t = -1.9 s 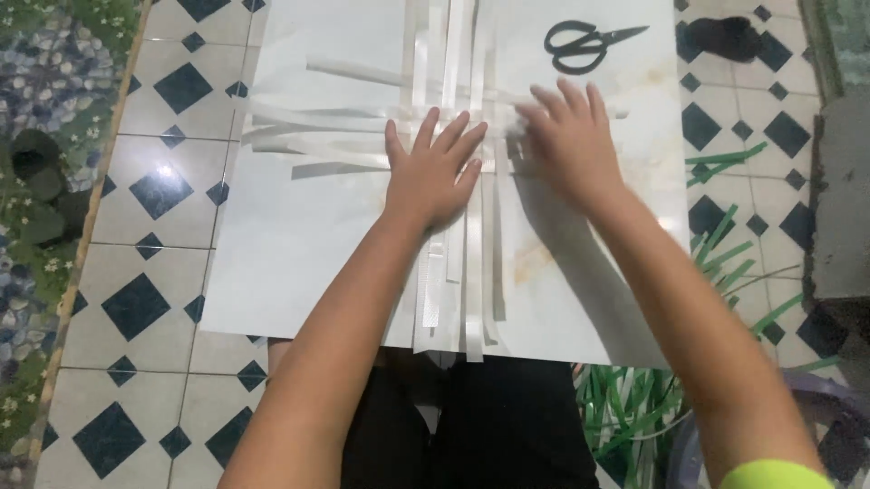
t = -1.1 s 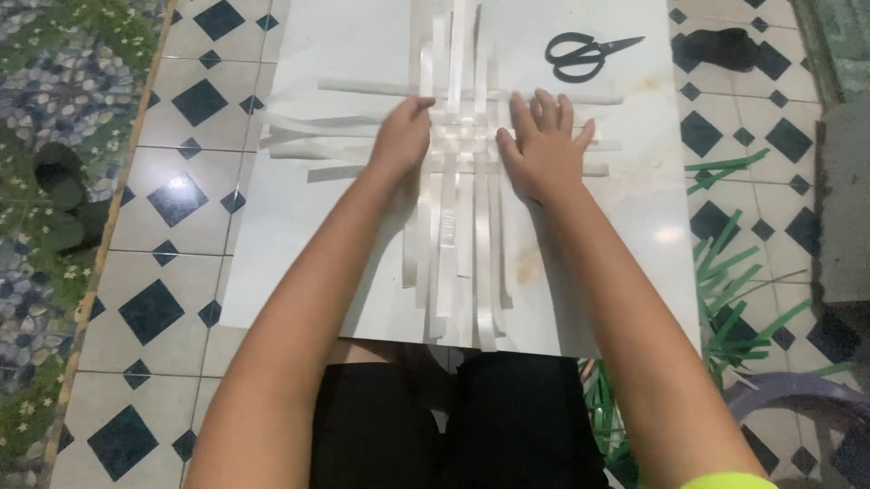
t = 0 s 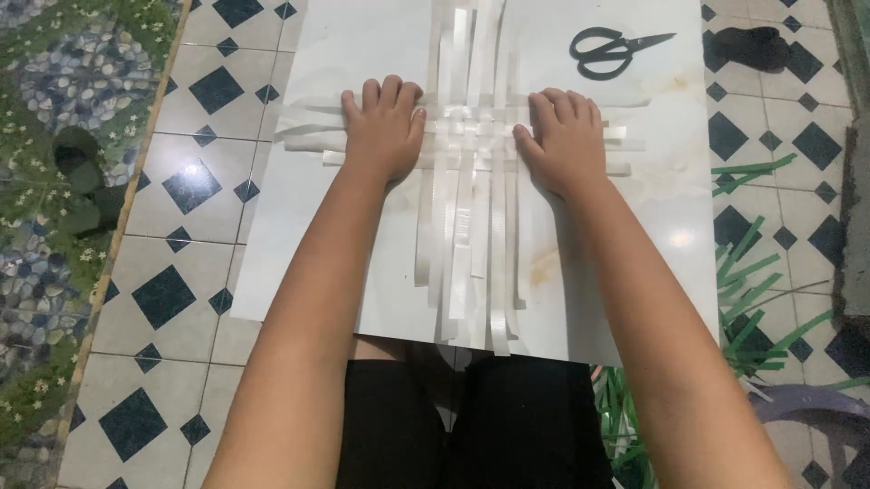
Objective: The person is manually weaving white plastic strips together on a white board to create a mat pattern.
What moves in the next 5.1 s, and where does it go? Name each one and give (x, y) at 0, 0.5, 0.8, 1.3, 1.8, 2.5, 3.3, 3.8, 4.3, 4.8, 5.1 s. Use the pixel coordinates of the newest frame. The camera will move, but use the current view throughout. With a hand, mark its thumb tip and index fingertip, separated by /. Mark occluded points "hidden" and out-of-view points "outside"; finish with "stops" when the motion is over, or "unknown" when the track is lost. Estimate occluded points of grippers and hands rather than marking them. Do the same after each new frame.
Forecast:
loose white plastic strip: hidden hidden hidden hidden hidden hidden hidden hidden (523, 200) (526, 180) (548, 173)
left hand: (418, 111)/(415, 101) (429, 116)/(418, 79) (430, 116)/(420, 88) (430, 116)/(420, 88) (429, 115)/(421, 92) (450, 132)/(459, 106) (448, 129)/(459, 105) stops
right hand: (521, 129)/(530, 104) (521, 126)/(530, 89) (524, 128)/(530, 90) (527, 130)/(532, 93) (550, 127)/(543, 88) (539, 132)/(526, 130) (539, 127)/(524, 121) (540, 128)/(523, 120) (549, 121)/(556, 126) (557, 123)/(562, 127) (579, 120)/(584, 127)

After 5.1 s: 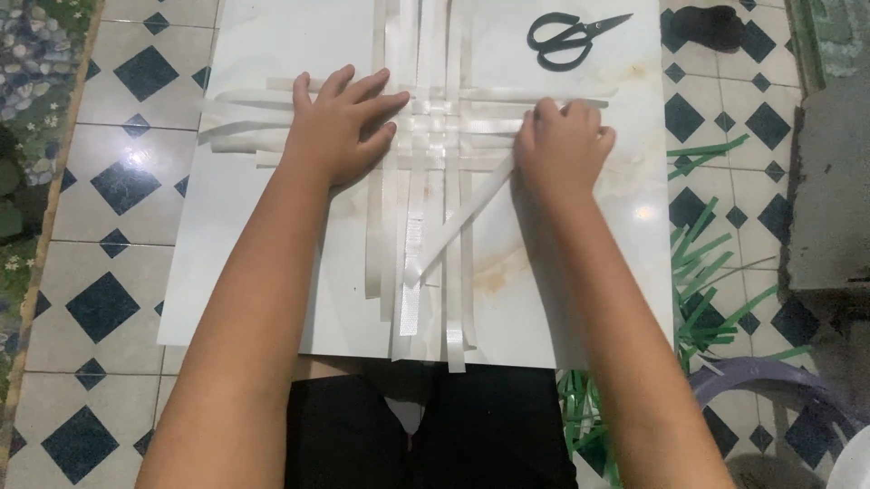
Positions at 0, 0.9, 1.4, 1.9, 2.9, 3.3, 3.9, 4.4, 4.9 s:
loose white plastic strip: (506, 173) (663, 164) (498, 351) (372, 447) (393, 416) (468, 357) (553, 341) (526, 344) (533, 319)
right hand: (535, 116)/(541, 123) (720, 138)/(737, 137) (486, 384)/(473, 376) (418, 480)/(404, 484) (419, 455)/(403, 459) (479, 417)/(469, 411) (551, 377)/(552, 353) (527, 390)/(527, 364) (540, 369)/(539, 341)

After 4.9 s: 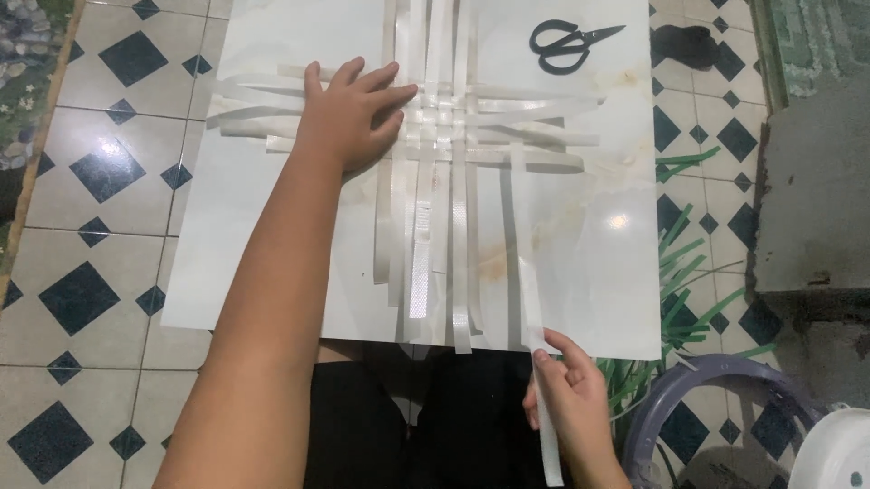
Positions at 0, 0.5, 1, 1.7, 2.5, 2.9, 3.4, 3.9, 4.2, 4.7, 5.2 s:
loose white plastic strip: (531, 306) (522, 311) (529, 282) (528, 266) (506, 262) (506, 268) (501, 229) (517, 303) (519, 302) (509, 258) (505, 226)
right hand: (539, 352)/(536, 327) (530, 362)/(524, 340) (539, 326)/(535, 301) (540, 287)/(533, 257) (513, 286)/(512, 259) (508, 308)/(510, 295) (502, 275)/(505, 261) (526, 344)/(521, 328) (527, 344)/(523, 324) (514, 303)/(515, 288) (515, 270)/(508, 258)

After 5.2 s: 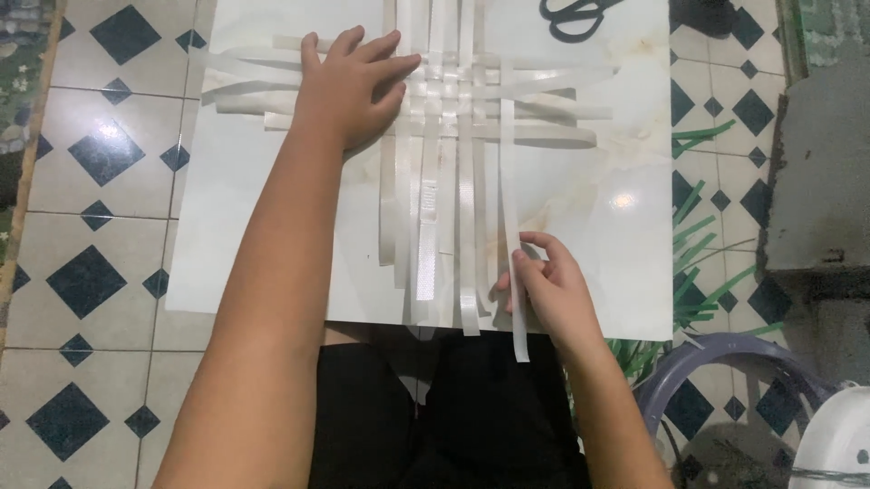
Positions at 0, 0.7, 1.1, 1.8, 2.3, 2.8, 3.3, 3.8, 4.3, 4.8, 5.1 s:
loose white plastic strip: (510, 206) (494, 204) (499, 202) (515, 200) (503, 207) (512, 208) (596, 277) (539, 246) (488, 241) (488, 241) (498, 244)
right hand: (520, 253)/(513, 240) (499, 156)/(518, 112) (500, 153)/(511, 118) (510, 155)/(508, 127) (515, 114)/(509, 107) (542, 116)/(529, 106) (533, 162)/(512, 168) (519, 145)/(513, 146) (522, 106)/(519, 109) (504, 111)/(502, 88) (499, 116)/(513, 108)

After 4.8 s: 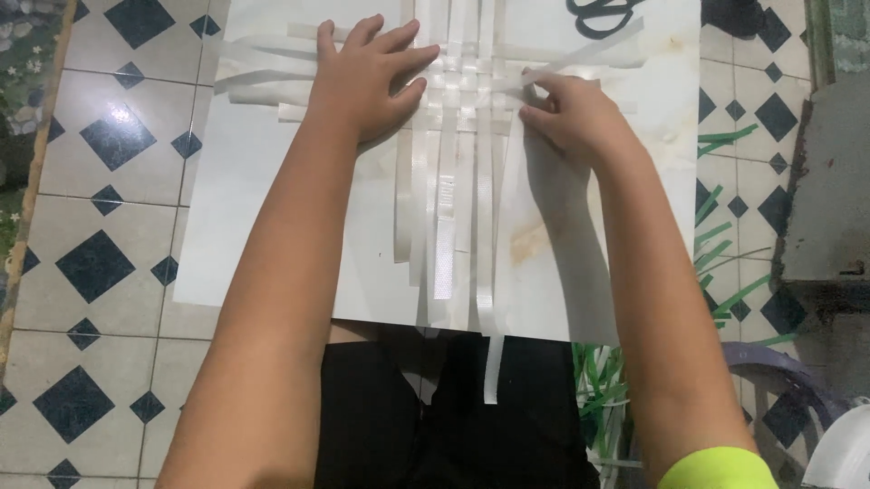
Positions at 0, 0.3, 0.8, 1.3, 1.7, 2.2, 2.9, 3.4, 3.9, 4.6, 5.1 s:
loose white plastic strip: (504, 242) (515, 245) (516, 245) (507, 257) (511, 261) (507, 249) (503, 229) (484, 203) (468, 199) (526, 191) (520, 199)
left hand: (417, 81)/(434, 58) (419, 80)/(434, 56) (419, 78)/(435, 56) (419, 78)/(435, 54) (420, 78)/(436, 53) (420, 76)/(437, 51) (438, 97)/(438, 52) (436, 98)/(433, 52) (434, 96)/(434, 51) (436, 97)/(435, 54) (442, 96)/(438, 51)
right hand: (527, 108)/(526, 84) (522, 113)/(537, 105) (504, 128)/(532, 93) (504, 127)/(526, 91) (509, 129)/(525, 100) (532, 103)/(522, 87) (537, 79)/(542, 61) (564, 81)/(564, 89) (557, 72)/(550, 79) (534, 39)/(526, 39) (534, 44)/(525, 45)

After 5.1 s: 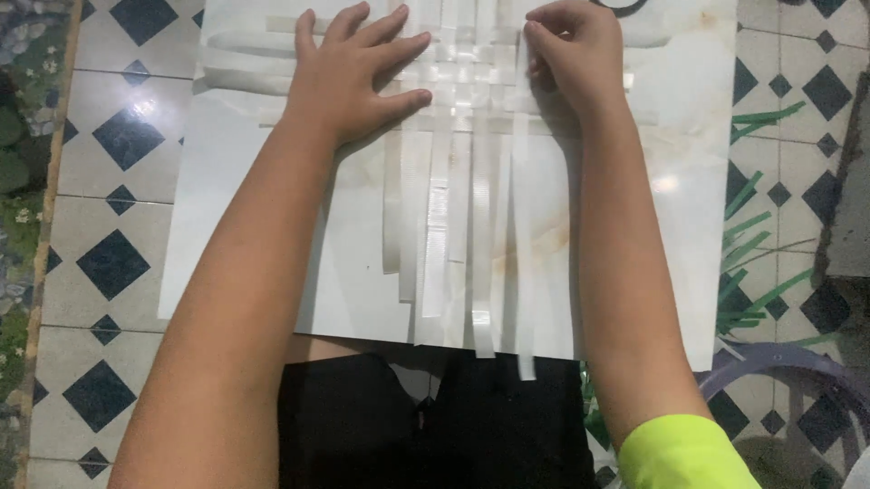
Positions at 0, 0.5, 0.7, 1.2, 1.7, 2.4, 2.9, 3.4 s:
loose white plastic strip: (522, 204) (513, 204) (510, 205) (509, 204) (525, 214) (538, 235) (558, 237) (563, 243)
left hand: (430, 97)/(427, 46) (413, 72)/(428, 44) (412, 75)/(423, 58) (508, 71)/(532, 39) (534, 67)/(545, 49) (518, 67)/(516, 66) (514, 68)/(515, 68) (506, 72)/(517, 61)
right hand: (536, 32)/(525, 34) (536, 32)/(533, 25) (539, 38)/(536, 25) (543, 31)/(546, 26) (540, 31)/(542, 34) (548, 69)/(554, 67) (532, 72)/(541, 75) (524, 108)/(529, 67)

